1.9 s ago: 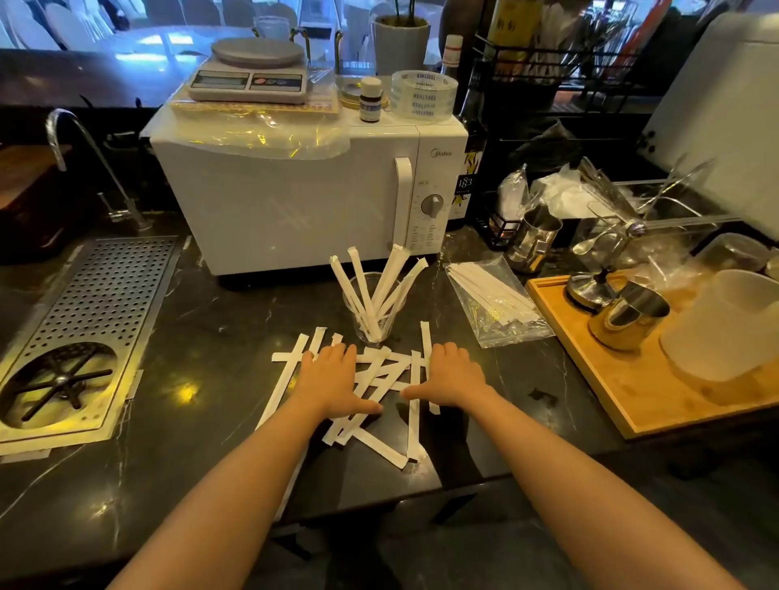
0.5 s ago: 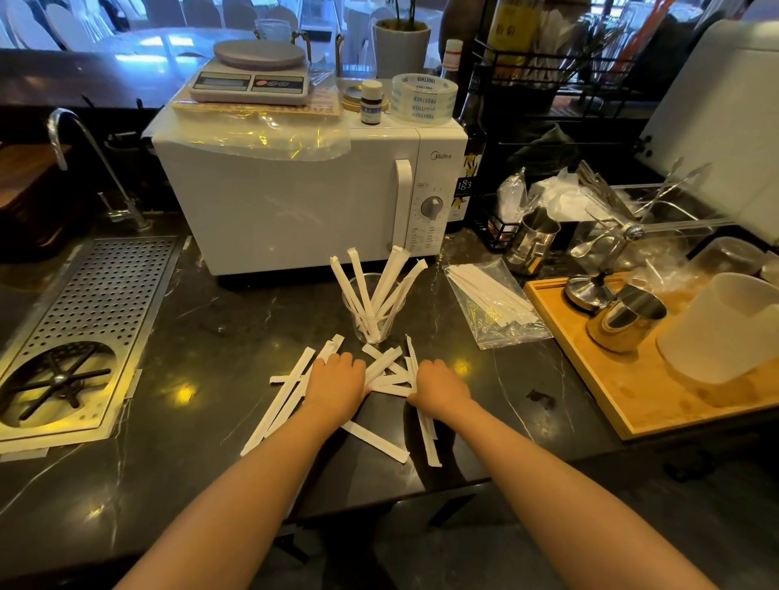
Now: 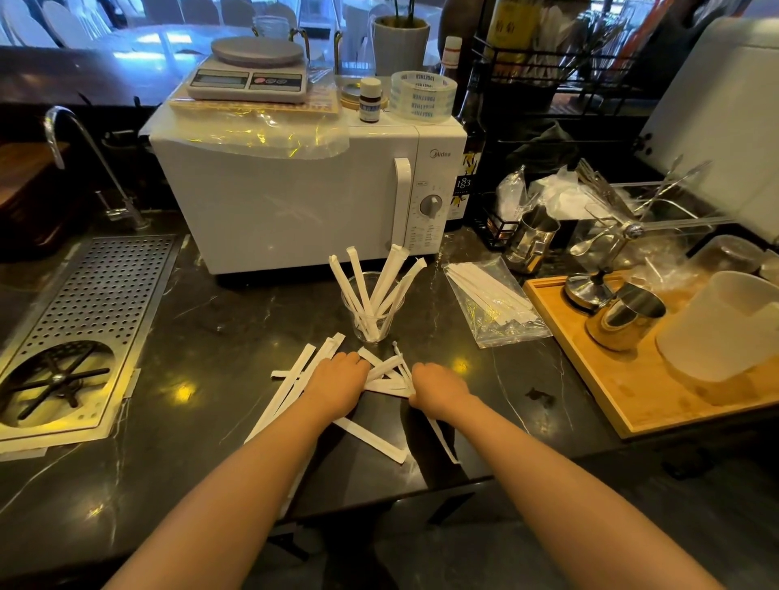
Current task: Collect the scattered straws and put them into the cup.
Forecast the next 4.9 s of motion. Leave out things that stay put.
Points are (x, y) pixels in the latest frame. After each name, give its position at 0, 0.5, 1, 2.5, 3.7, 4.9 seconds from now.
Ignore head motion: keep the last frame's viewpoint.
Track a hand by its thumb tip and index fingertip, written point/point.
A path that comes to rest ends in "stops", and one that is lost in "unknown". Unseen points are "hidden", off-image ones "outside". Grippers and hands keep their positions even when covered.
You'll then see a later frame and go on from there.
bunch of paper-wrapped straws: (385, 378) (388, 380) (397, 376) (374, 396) (391, 389) (421, 292)
left hand: (361, 379)/(365, 364) (363, 375)/(369, 365) (384, 376)/(386, 371) (357, 407)/(389, 367) (385, 388)/(386, 379) (418, 303)/(388, 303)
right hand: (415, 393)/(419, 381) (425, 386)/(422, 386) (415, 356)/(408, 355) (364, 423)/(389, 375) (407, 397)/(407, 383) (463, 339)/(456, 344)

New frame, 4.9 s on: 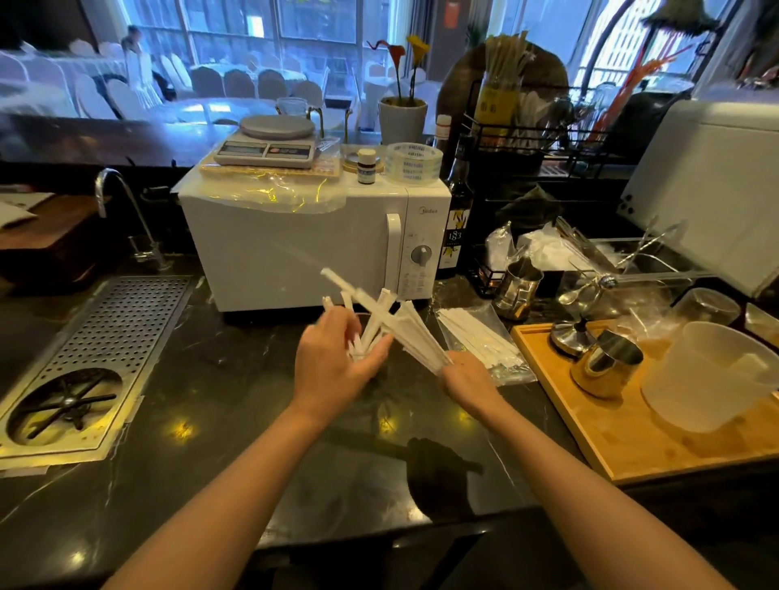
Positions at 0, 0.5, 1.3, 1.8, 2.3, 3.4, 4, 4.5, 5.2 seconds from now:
bunch of paper-wrapped straws: (402, 331) (353, 361) (215, 368) (167, 393) (180, 381) (323, 332) (345, 333) (347, 363) (345, 370)
few paper-wrapped straws: (279, 393) (279, 393) (279, 393) (265, 431) (276, 432) (323, 306) hidden hidden hidden
left hand: (390, 338)/(364, 337) (379, 350)/(381, 349) (243, 347)/(245, 370) (205, 363)/(198, 386) (222, 357)/(217, 378) (354, 351)/(352, 321) (365, 335)/(374, 321) (355, 356)/(359, 346) (372, 353)/(375, 341)
right hand: (441, 377)/(433, 382) (349, 411)/(339, 399) (292, 407)/(280, 379) (298, 423)/(270, 413) (290, 426)/(284, 420) (321, 344)/(323, 343) (325, 349)/(336, 313) (325, 370)/(338, 346) (322, 352)/(339, 334)

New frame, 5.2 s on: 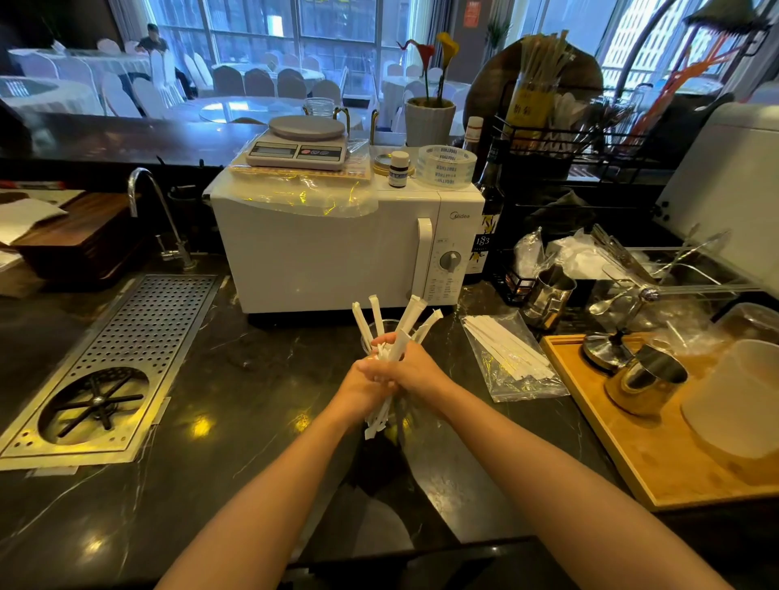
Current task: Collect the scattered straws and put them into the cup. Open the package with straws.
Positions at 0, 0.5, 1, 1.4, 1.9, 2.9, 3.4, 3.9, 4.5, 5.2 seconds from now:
bunch of paper-wrapped straws: (381, 383) (382, 383) (380, 396) (380, 386) (359, 342) (386, 324) stops
left hand: (404, 364)/(406, 350) (403, 376)/(402, 366) (390, 378)/(388, 365) (378, 373)/(390, 364) (370, 359)/(379, 337) (396, 310)/(389, 287) (384, 315)/(389, 284) (391, 297)/(382, 252) (511, 306)/(509, 261) (529, 402)/(527, 364)
right hand: (354, 362)/(370, 342) (384, 303)/(374, 303) (364, 347)/(359, 333) (356, 386)/(385, 325) (337, 330)/(337, 325) (386, 305)/(384, 286) (381, 334)/(376, 296) (396, 311)/(411, 262) (510, 321)/(534, 278) (547, 400)/(540, 358)

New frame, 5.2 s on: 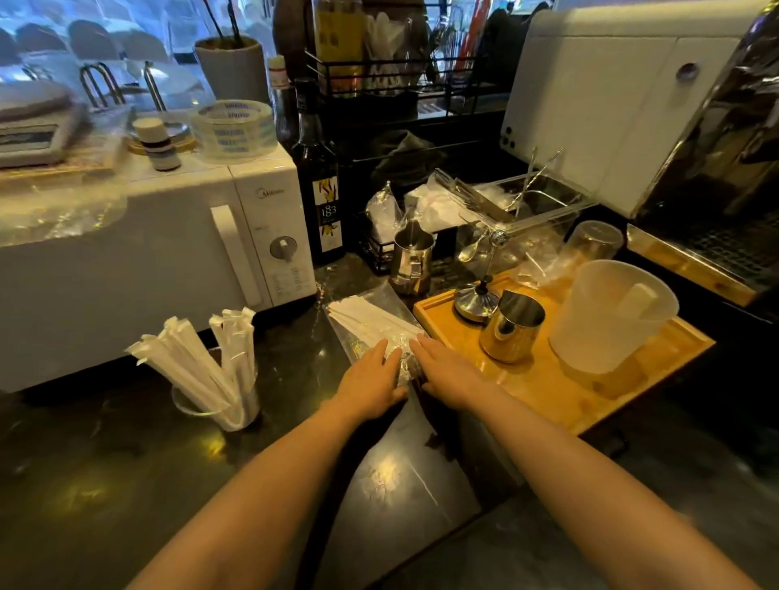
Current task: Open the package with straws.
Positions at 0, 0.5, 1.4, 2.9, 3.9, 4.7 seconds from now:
clear plastic zip bag: (380, 333) (382, 330) (376, 309) (301, 418) (245, 503) (179, 503)
pack of white wrapped straws: (375, 325) (377, 326) (378, 317) (304, 448) (245, 537) (165, 531)
left hand: (406, 388)/(399, 344) (398, 370)/(400, 362) (375, 305)/(373, 320) (284, 347)/(292, 375) (210, 423)/(234, 449) (65, 460)/(54, 515)
right hand: (423, 379)/(410, 334) (417, 367)/(412, 356) (388, 304)/(384, 286) (279, 348)/(275, 378) (212, 419)/(199, 466) (222, 407)/(250, 443)

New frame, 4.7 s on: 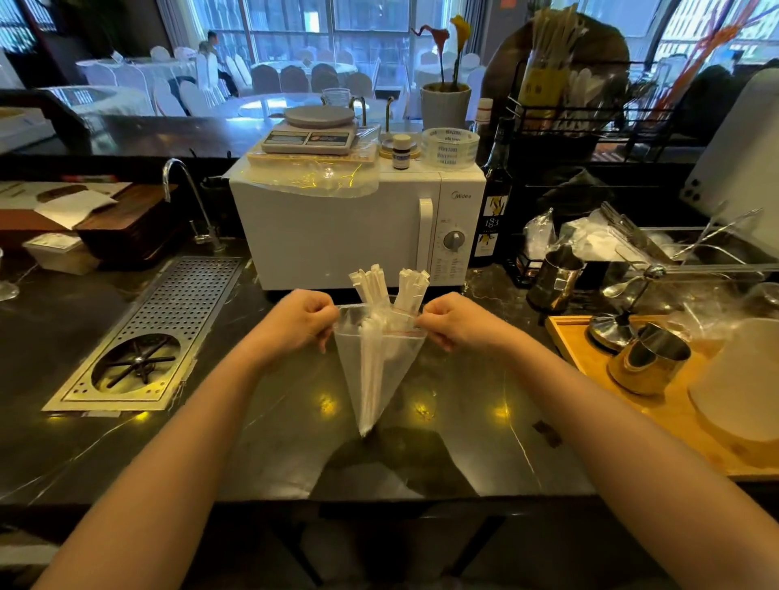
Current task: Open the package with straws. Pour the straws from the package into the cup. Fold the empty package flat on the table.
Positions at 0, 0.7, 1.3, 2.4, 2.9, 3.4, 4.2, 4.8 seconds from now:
clear plastic zip bag: (375, 362) (332, 336) (296, 335) (380, 253) (383, 260) (388, 237) (460, 168) (501, 266)
pack of white wrapped straws: (371, 369) (329, 341) (309, 337) (380, 226) (388, 292) stops
left hand: (339, 307)/(336, 327) (336, 285)/(322, 303) (322, 271)/(301, 286) (378, 228)/(387, 219) (385, 247)/(392, 226) (388, 215)/(394, 205) (448, 115)/(460, 124) (467, 244)/(478, 252)
right hand: (414, 314)/(431, 337) (385, 271)/(371, 318) (293, 318)/(293, 321) (383, 239)/(384, 217) (387, 255)/(386, 225) (399, 223)/(395, 205) (504, 137)/(506, 126) (545, 238)/(534, 254)

